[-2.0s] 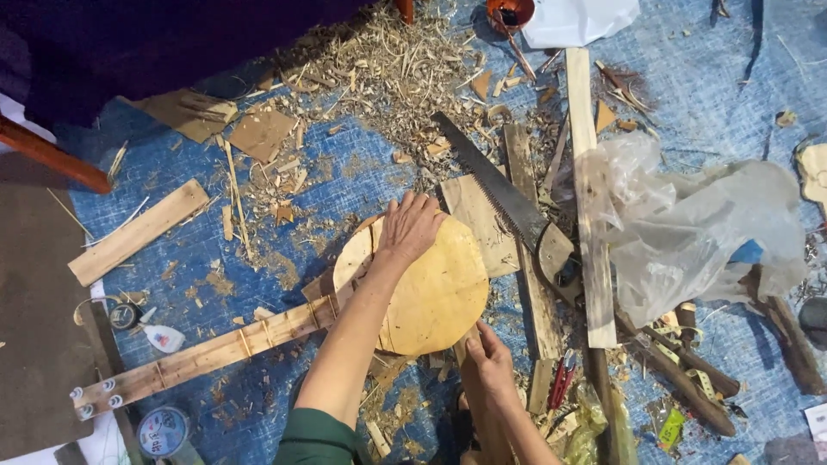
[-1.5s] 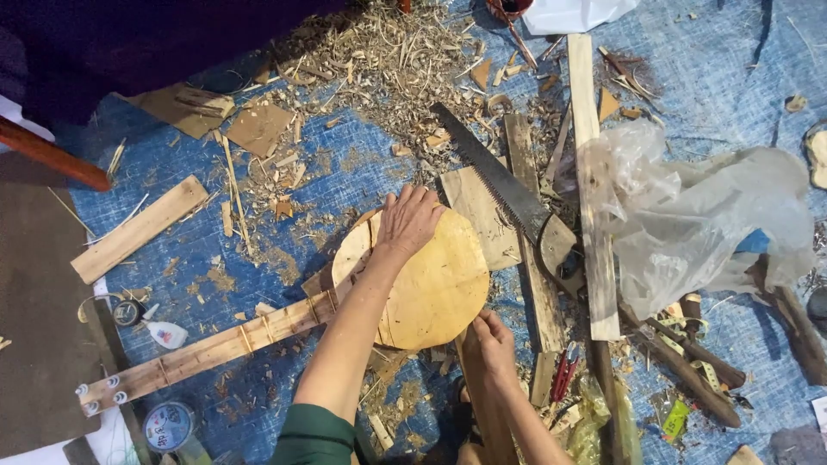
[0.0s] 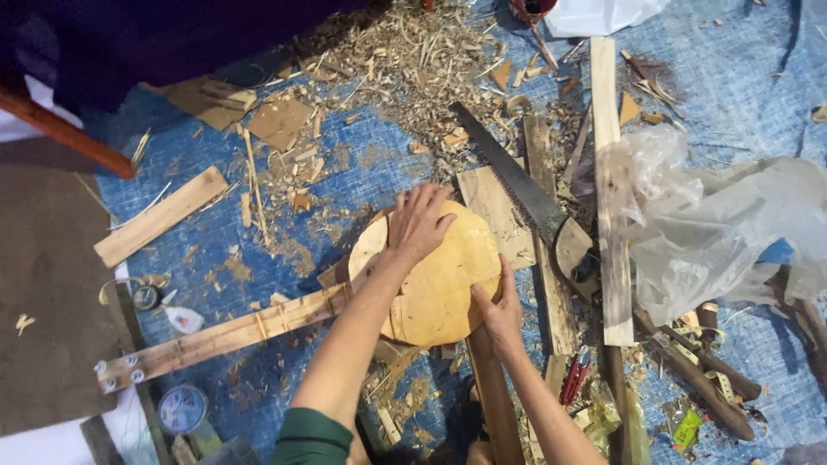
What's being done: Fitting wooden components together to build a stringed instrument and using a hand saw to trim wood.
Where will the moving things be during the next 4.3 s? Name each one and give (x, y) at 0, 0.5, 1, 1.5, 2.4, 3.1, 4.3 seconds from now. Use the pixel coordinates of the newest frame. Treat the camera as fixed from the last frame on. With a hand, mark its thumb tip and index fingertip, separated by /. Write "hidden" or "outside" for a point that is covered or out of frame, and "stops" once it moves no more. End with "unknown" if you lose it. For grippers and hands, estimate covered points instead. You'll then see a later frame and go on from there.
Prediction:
left hand: (451, 213)/(446, 192) (362, 261)/(362, 261) (359, 265)/(357, 267) (368, 259)/(357, 236) (465, 283)/(460, 244) (462, 228)/(451, 201) (462, 220)/(454, 206)
right hand: (470, 287)/(502, 253) (476, 285)/(505, 257) (474, 285)/(499, 257) (472, 286)/(496, 258) (487, 315)/(482, 303) (481, 315)/(481, 311) (485, 321)/(485, 310)

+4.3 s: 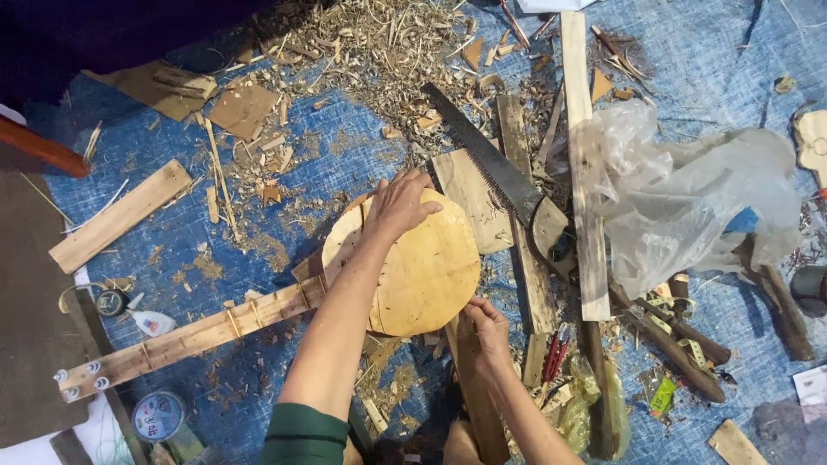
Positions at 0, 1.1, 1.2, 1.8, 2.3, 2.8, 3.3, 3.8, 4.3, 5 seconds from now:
round wooden soundboard with rectangular hole: (403, 262) (403, 261) (403, 262) (409, 260) (336, 220) (398, 252) (406, 263) stops
brown wooden plank: (477, 384) (476, 381) (476, 381) (477, 378) (473, 355) (477, 365) (475, 365) (474, 368) stops
left hand: (439, 207)/(430, 193) (438, 207)/(430, 193) (439, 207)/(430, 193) (434, 192)/(431, 192) (242, 260)/(250, 261) (359, 321)/(345, 313) (345, 320)/(323, 306) (336, 257)/(331, 260) (334, 263)/(328, 269) (336, 262)/(328, 267)

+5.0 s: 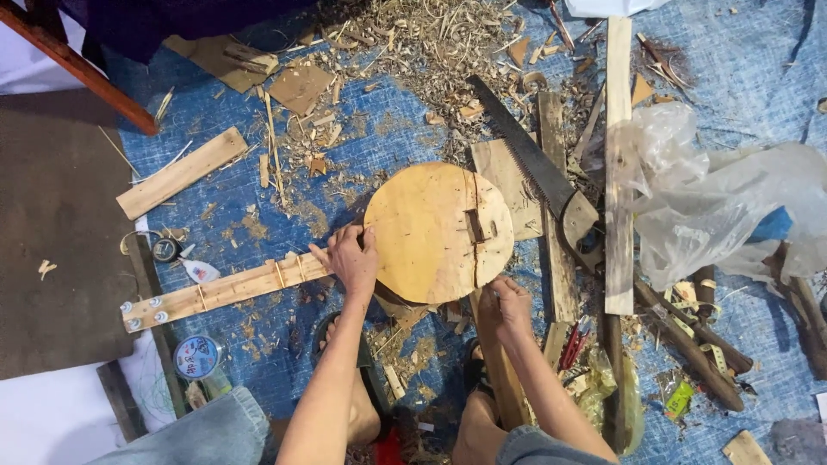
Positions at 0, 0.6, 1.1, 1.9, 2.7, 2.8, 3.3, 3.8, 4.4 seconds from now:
left hand: (373, 230)/(365, 235) (372, 230)/(365, 236) (372, 230)/(366, 236) (370, 229)/(370, 229) (464, 233)/(457, 200) (463, 232)/(457, 199) (463, 234)/(457, 200) (463, 235)/(456, 201) (461, 220)/(458, 203)
right hand: (491, 285)/(490, 278) (492, 285)/(492, 278) (508, 244)/(513, 235) (508, 245)/(505, 240) (506, 262)/(507, 258) (497, 276)/(496, 274) (490, 291)/(494, 277) (490, 293)/(496, 279) (483, 280)/(488, 284)

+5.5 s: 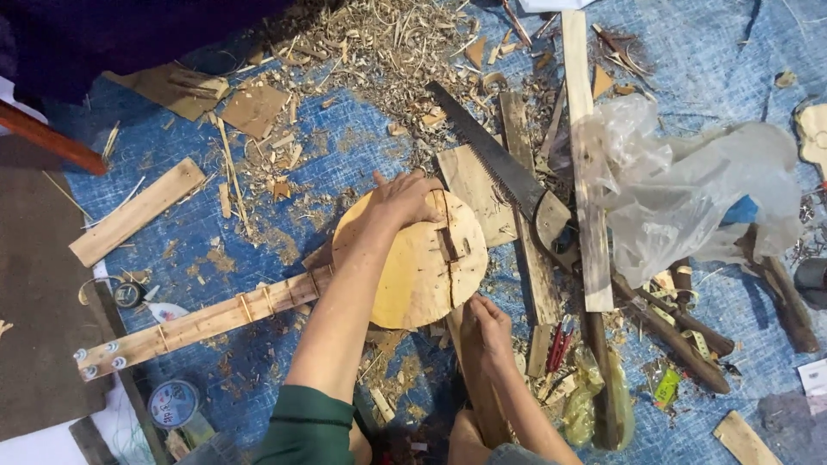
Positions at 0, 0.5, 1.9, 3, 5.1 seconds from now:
round wooden soundboard with rectangular hole: (411, 257) (412, 259) (412, 258) (417, 240) (225, 246)
brown wooden plank: (477, 375) (477, 374) (477, 375) (478, 340) (474, 314)
left hand: (438, 221)/(442, 193) (438, 222)/(441, 194) (439, 224)/(441, 194) (309, 312)/(292, 273) (233, 299)/(217, 301)
right hand: (474, 301)/(468, 299) (470, 307)/(469, 304) (471, 306)/(468, 307) (468, 287)/(472, 284) (464, 277)/(468, 281)

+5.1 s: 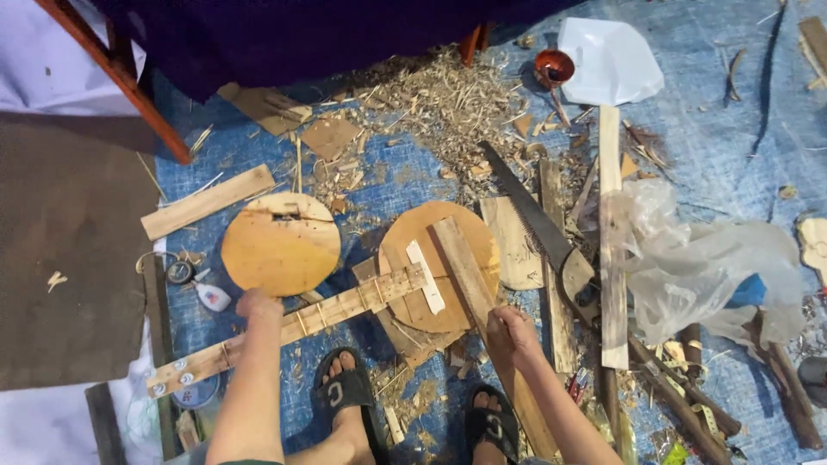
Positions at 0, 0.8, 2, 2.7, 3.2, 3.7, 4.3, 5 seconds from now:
round instrument body with fretted neck: (359, 298) (353, 308) (271, 300) stops
brown wooden plank: (500, 342) (490, 339) (520, 334) (536, 347) (538, 363) (515, 376) (499, 361) (484, 359)
left hand: (272, 295)/(257, 294) (359, 291)/(346, 304) (255, 315)/(257, 330) (524, 336)/(514, 316) (524, 350)/(512, 331) (505, 356)/(490, 343) (496, 347)/(485, 337) (467, 337)/(457, 333)
right hand: (492, 310)/(494, 314) (484, 305)/(488, 303) (513, 314)/(511, 317) (519, 333)/(519, 326) (520, 349)/(523, 342) (498, 356)/(498, 356) (491, 348)/(485, 347) (651, 343)/(677, 345)

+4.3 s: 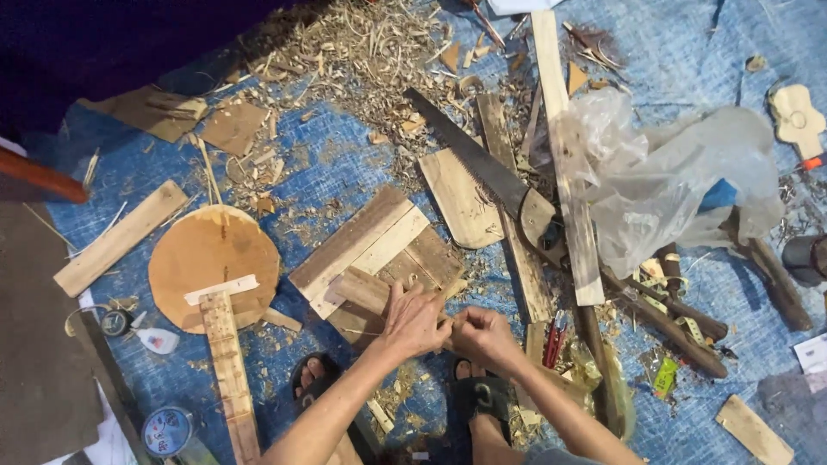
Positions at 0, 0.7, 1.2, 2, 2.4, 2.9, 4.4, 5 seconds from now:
brown wooden plank: (461, 336) (451, 332) (426, 327) (413, 286) (402, 270) (354, 265) (453, 230) (458, 230)
long pale wooden plank: (566, 159) (567, 146) (541, 148) stops
hand saw with wooden handle: (500, 182) (500, 182) (500, 182) (500, 182) (505, 186) (503, 187) (674, 219) (470, 264)
left hand: (453, 325)/(441, 315) (428, 314)/(419, 312) (419, 312)/(411, 312) (383, 276)/(377, 279) (371, 266)/(364, 269) (322, 279)/(322, 282) (427, 220)/(418, 223) (425, 226)/(413, 220)
right hand: (451, 323)/(447, 321) (625, 266)/(652, 262) (450, 282)/(455, 251) (575, 252)/(586, 239) (562, 259)/(580, 243) (548, 247)/(569, 251) (686, 321)/(685, 330) (518, 348)/(521, 356)

